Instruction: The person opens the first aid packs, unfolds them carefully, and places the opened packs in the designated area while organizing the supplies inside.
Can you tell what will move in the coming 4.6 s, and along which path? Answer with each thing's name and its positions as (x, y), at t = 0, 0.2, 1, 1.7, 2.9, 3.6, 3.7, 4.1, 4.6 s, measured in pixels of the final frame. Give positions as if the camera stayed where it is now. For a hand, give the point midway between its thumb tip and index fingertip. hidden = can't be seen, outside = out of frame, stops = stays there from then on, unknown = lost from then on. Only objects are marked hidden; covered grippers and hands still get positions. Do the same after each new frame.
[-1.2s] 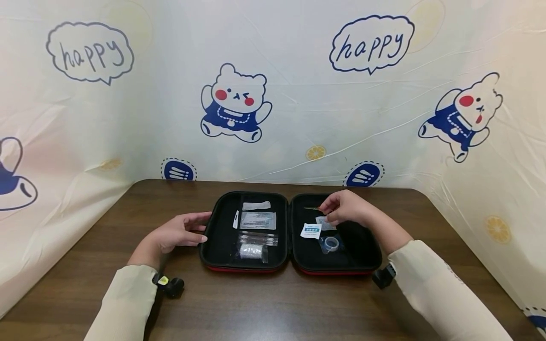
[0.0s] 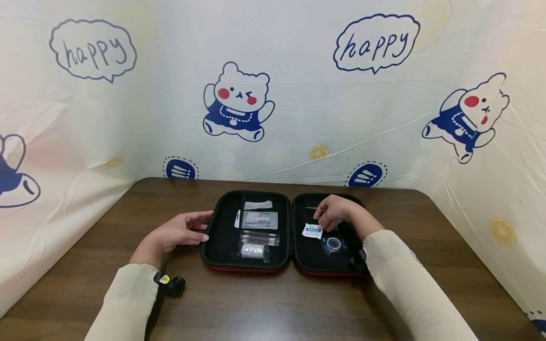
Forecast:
white and blue wipe packets: (312, 231) (314, 230) (324, 219) (344, 224) (364, 239) (361, 252) (361, 252) (362, 255) hidden
right hand: (311, 224) (312, 223) (320, 215) (339, 221) (360, 235) (356, 249) stops

